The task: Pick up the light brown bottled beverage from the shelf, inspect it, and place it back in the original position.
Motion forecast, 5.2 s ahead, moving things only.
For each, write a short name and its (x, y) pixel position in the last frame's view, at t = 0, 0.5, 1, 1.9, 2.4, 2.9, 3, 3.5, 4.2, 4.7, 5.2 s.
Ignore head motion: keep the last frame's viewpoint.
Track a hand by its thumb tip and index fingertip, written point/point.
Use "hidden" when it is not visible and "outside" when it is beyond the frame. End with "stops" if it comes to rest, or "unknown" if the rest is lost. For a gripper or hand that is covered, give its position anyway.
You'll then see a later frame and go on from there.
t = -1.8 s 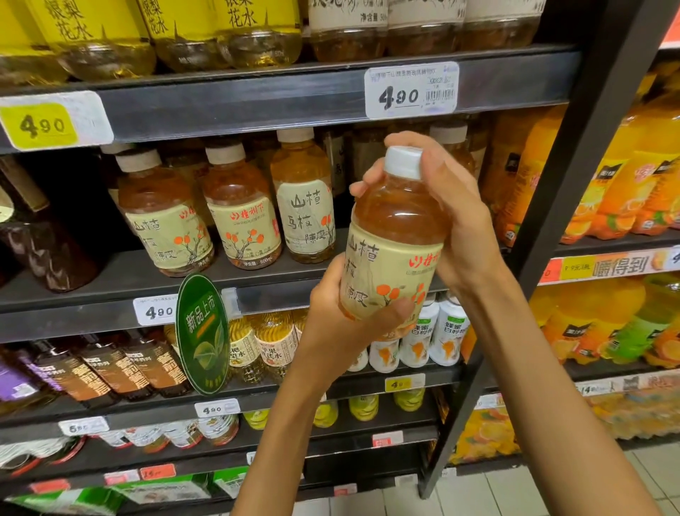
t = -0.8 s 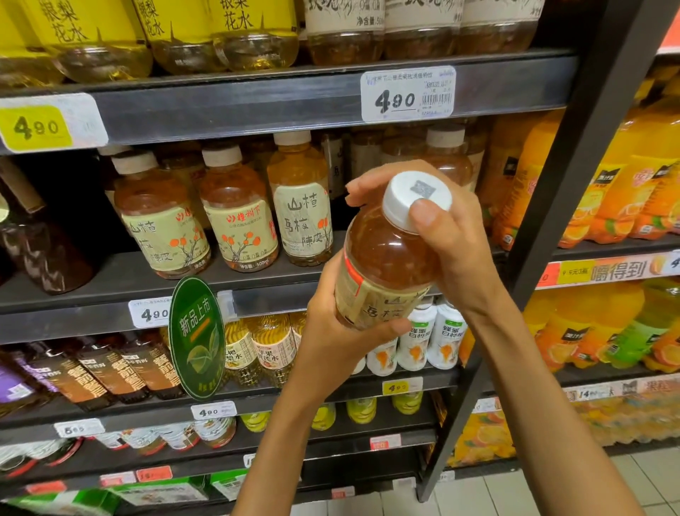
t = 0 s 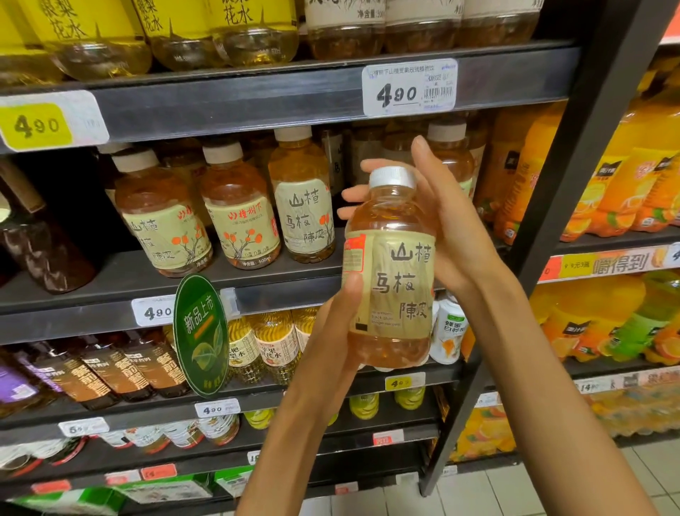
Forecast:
light brown bottled drink with white cap: (390, 271) (393, 267) (372, 241) (377, 245) (379, 223) (365, 210) (362, 206) (366, 194) stops
light brown bottled drink with white cap: (455, 168) (455, 168) (455, 168) (455, 168) (455, 168) (455, 168) (455, 168) (455, 168) (439, 177) (429, 231) (413, 287)
left hand: (361, 270)/(406, 265) (362, 266)/(389, 260) (403, 292)/(350, 230) (395, 293)/(370, 242) (379, 247)/(357, 220) (390, 255)/(330, 215) (386, 254)/(330, 217) (375, 249)/(332, 220) (396, 246)/(380, 209) (449, 280)/(409, 226) (378, 266)/(410, 275)
right hand: (404, 147)/(357, 170) (371, 191)/(366, 181) (371, 189)/(355, 159) (372, 172)/(353, 161) (387, 141)/(366, 154) (363, 155)/(363, 165) (361, 155)/(369, 145) (363, 187)/(382, 171) (407, 183)/(446, 175) (447, 175)/(428, 174) (406, 169)/(397, 198)

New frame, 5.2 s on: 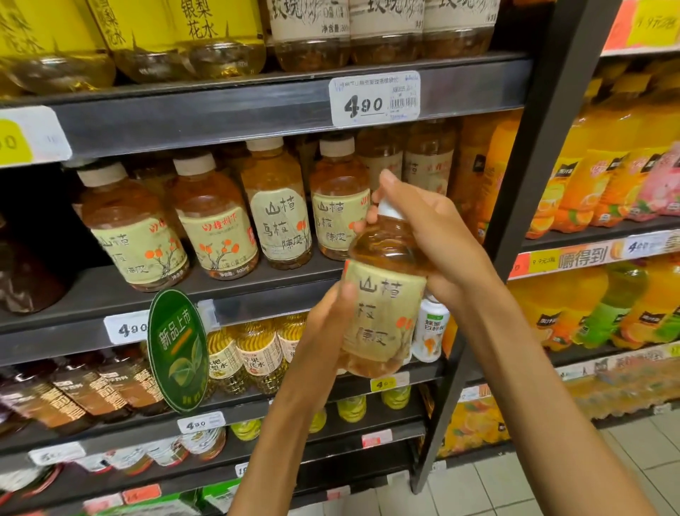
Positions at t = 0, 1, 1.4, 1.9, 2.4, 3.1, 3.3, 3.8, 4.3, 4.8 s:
light brown bottled drink with white cap: (382, 293) (380, 312) (384, 304) (399, 283) (393, 274) (403, 262) (411, 267) (428, 263) (430, 278) (418, 275)
left hand: (353, 273)/(386, 278) (347, 281)/(409, 289) (384, 287)/(400, 289) (368, 257)/(407, 265) (353, 244)/(433, 270) (365, 241)/(401, 229) (360, 243)/(397, 226) (364, 252)/(393, 243) (401, 269)/(423, 261) (390, 272)/(420, 269)
right hand: (375, 177)/(369, 205) (383, 175)/(350, 195) (361, 175)/(346, 206) (378, 171)/(364, 200) (381, 193)/(360, 201) (388, 218)/(383, 144) (389, 248)/(369, 193) (391, 202)/(387, 177) (390, 155)/(368, 185) (399, 158)/(363, 187)

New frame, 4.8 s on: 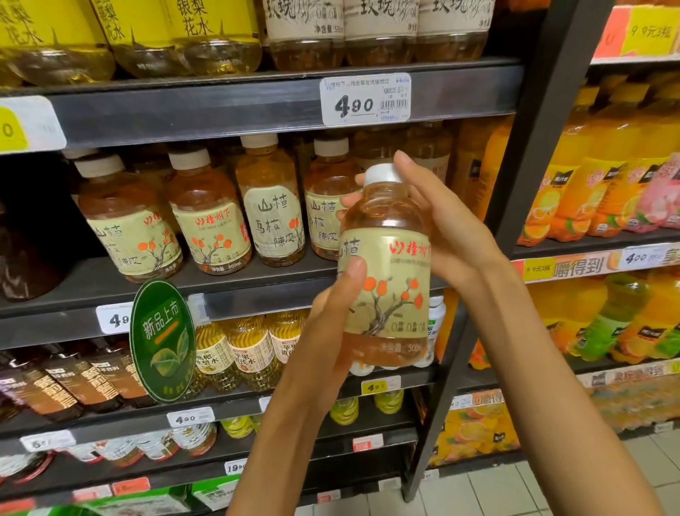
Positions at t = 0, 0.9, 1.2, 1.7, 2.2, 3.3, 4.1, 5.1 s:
light brown bottled drink with white cap: (386, 271) (402, 258) (403, 257) (409, 255) (406, 261) (405, 286) (402, 259) (375, 224)
left hand: (370, 270)/(404, 271) (375, 255)/(407, 261) (383, 264)/(421, 264) (406, 256)/(420, 255) (371, 249)/(421, 256) (385, 277)/(429, 283) (376, 289)/(405, 273) (398, 276)/(343, 231)
right hand: (386, 159)/(351, 186) (406, 143)/(373, 161) (410, 133)/(376, 156) (411, 143)/(392, 153) (388, 167)/(367, 170) (382, 193)/(364, 209) (421, 145)/(375, 143) (409, 169)/(394, 153)

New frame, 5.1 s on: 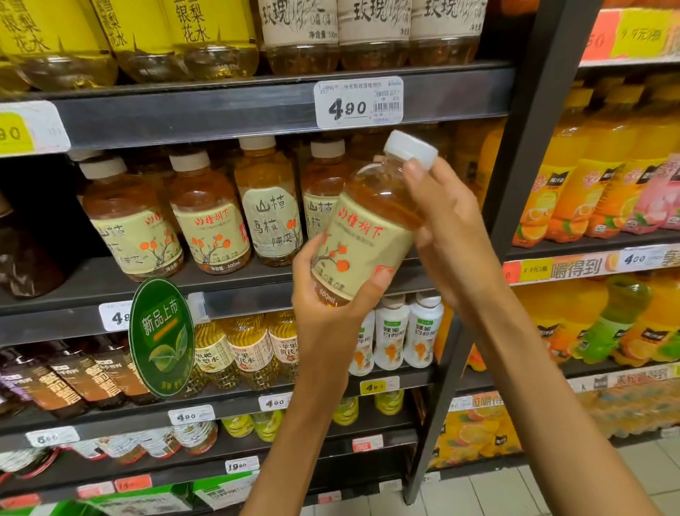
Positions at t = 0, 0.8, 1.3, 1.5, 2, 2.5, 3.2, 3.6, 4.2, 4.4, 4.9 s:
light brown bottled drink with white cap: (368, 223) (370, 231) (386, 251) (368, 224) (375, 245) (379, 249) (371, 241) (391, 249) (396, 210) (393, 205) (392, 199)
left hand: (389, 274)/(338, 231) (393, 289)/(346, 236) (393, 325)/(374, 251) (395, 301)/(349, 246) (376, 290)/(369, 261) (353, 278)/(379, 266) (391, 303)/(360, 221) (403, 275)/(384, 247) (408, 257)/(365, 226) (408, 253)/(367, 225) (400, 249)/(369, 223)
right hand: (399, 170)/(386, 154) (387, 165)/(379, 146) (374, 200)/(359, 159) (372, 171)/(379, 134) (361, 172)/(351, 170) (372, 171)/(362, 182) (362, 217)/(346, 164) (378, 192)/(370, 163) (387, 176)/(393, 159) (388, 172)/(405, 168) (400, 194)/(412, 169)

